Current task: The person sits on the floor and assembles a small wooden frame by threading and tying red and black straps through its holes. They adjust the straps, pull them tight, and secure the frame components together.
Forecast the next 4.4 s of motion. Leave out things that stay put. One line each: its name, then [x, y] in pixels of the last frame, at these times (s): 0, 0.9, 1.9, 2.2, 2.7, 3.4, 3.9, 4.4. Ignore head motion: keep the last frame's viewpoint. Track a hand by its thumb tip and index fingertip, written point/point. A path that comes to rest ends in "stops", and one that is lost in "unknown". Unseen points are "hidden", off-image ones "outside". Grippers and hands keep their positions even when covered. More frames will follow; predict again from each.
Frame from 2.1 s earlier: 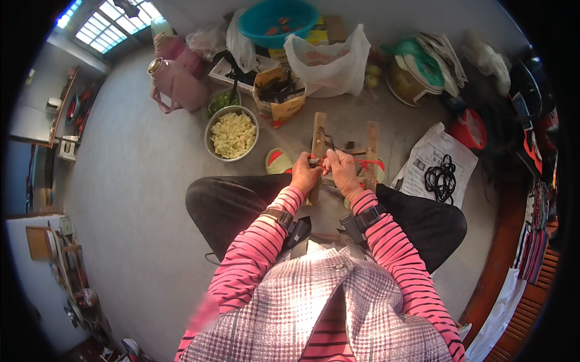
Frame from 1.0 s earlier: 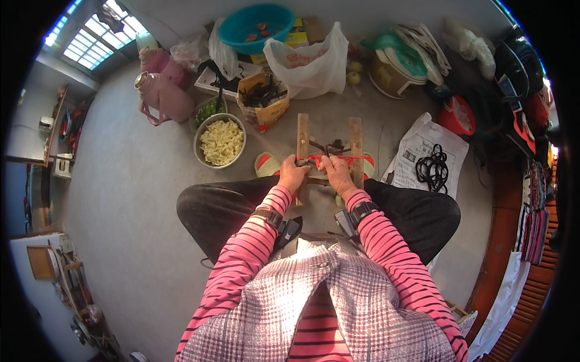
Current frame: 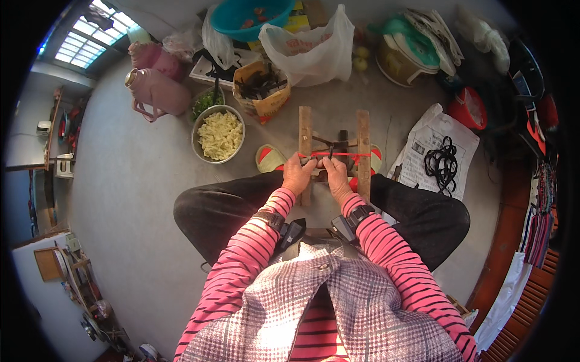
left hand: [313, 160]/[308, 158] [315, 160]/[301, 160] [314, 158]/[299, 161] stops
right hand: [324, 158]/[319, 165] [353, 168]/[374, 156] [353, 165]/[371, 160] [352, 163]/[371, 159] stops

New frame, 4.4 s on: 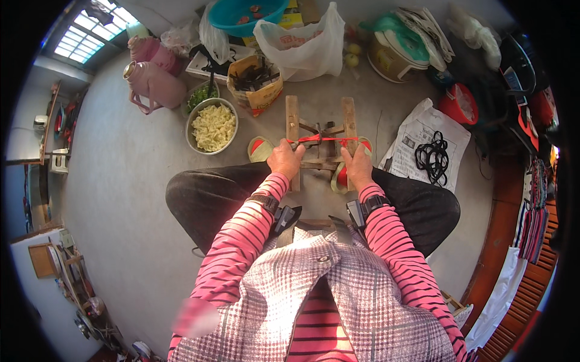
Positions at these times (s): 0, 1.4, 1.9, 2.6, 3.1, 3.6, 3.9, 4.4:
right hand: [341, 150]/[357, 150] [309, 162]/[314, 153] [318, 165]/[324, 164] [325, 165]/[330, 163] [326, 165]/[330, 161] [327, 164]/[330, 162] [327, 162]/[330, 160] [326, 161]/[325, 154]

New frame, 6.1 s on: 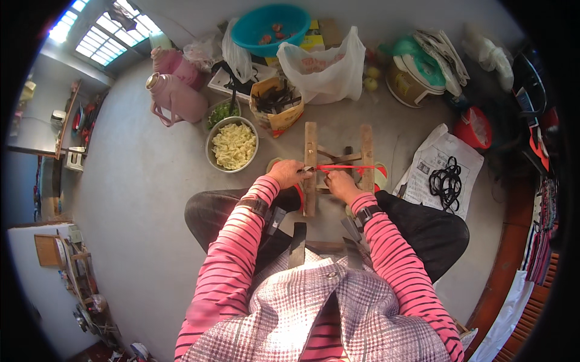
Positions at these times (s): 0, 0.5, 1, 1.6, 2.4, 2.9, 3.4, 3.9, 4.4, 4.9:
black strap: [312, 168] [304, 165] [311, 159] [307, 151] [309, 160] [310, 154] [324, 160] stops
left hand: [311, 175]/[302, 172] [295, 162]/[291, 162] [300, 155]/[304, 152] [293, 140]/[293, 136] [308, 164]/[307, 161] [308, 160]/[308, 159] [316, 162]/[314, 160] stops
right hand: [324, 178]/[326, 178] [312, 166]/[309, 162] [311, 164]/[310, 157] [309, 163]/[310, 160] [313, 167]/[313, 161] [320, 154]/[313, 148] [335, 160]/[333, 157] [333, 169]/[334, 167] [340, 172]/[338, 167] [329, 167]/[330, 162]

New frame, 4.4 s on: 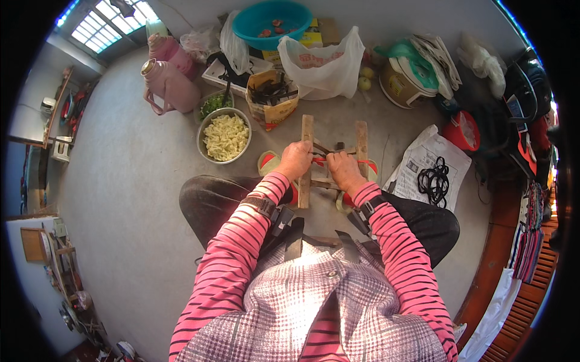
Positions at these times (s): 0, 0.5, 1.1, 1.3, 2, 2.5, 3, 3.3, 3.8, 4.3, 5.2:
black strap: [319, 154] [318, 152] [314, 153] [314, 153] [313, 152] [312, 152] [316, 155] [316, 155] [311, 149] [306, 148] [305, 160]
right hand: [333, 166]/[332, 161] [323, 160]/[324, 156] [317, 161]/[319, 155] [316, 159]/[321, 151] [314, 155]/[315, 154] [311, 160]/[312, 155] [315, 161]/[314, 161] [319, 159]/[315, 159] [314, 149]/[318, 150] [308, 148]/[310, 147] [331, 166]/[328, 163]

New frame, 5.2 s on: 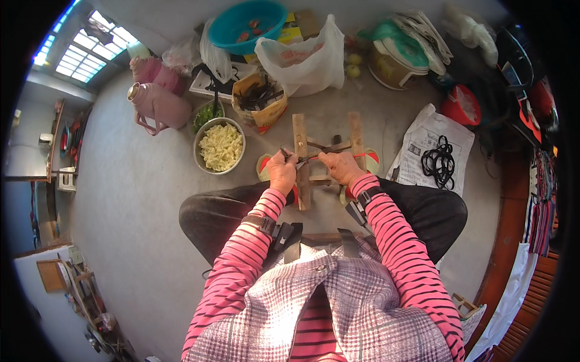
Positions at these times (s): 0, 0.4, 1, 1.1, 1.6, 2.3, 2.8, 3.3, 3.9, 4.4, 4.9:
black strap: [301, 160] [305, 156] [312, 148] [313, 149] [312, 149] [319, 145] [309, 157] [314, 149] [321, 151] [322, 157] [322, 157]
left hand: [294, 156]/[293, 158] [298, 152]/[294, 155] [304, 162]/[302, 159] [304, 162]/[301, 160] [305, 164]/[304, 160] [312, 155]/[311, 151] [303, 155]/[303, 154] [310, 152]/[307, 150] [315, 153]/[315, 149] stops
right hand: [328, 163]/[324, 160] [317, 159]/[315, 154] [313, 146]/[318, 149] [316, 146]/[321, 148] [317, 152]/[319, 153] [317, 148]/[321, 150] [322, 162]/[319, 158] [325, 163]/[323, 159] [333, 155]/[328, 150] [328, 158]/[327, 156] [331, 165]/[326, 150]

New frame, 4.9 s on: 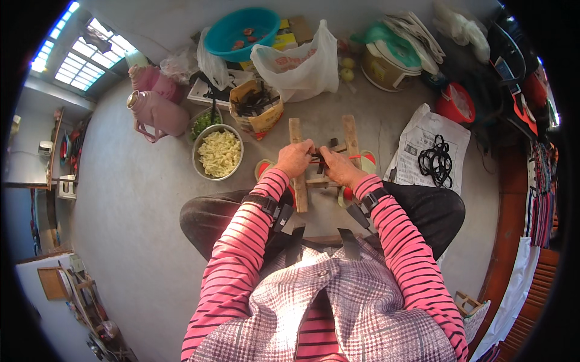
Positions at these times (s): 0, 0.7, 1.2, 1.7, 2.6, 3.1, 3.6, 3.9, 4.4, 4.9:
black strap: [319, 159] [319, 157] [317, 154] [316, 155] [304, 163] [308, 158] [302, 158] [300, 157] [303, 159] [302, 164]
left hand: [308, 155]/[310, 151] [309, 154]/[310, 151] [307, 155]/[309, 151] [311, 155]/[311, 153] [273, 148]/[269, 145] [303, 151]/[298, 144] [297, 149]/[295, 149] [281, 155]/[282, 158] [298, 162]/[296, 164] [297, 165]/[297, 166]
right hand: [327, 168]/[322, 152] [319, 167]/[320, 154] [314, 163]/[316, 154] [317, 159]/[319, 152] [328, 166]/[323, 161] [322, 166]/[319, 162] [322, 166]/[319, 163] [313, 164]/[313, 155] [305, 159]/[310, 159] [307, 161]/[313, 162]

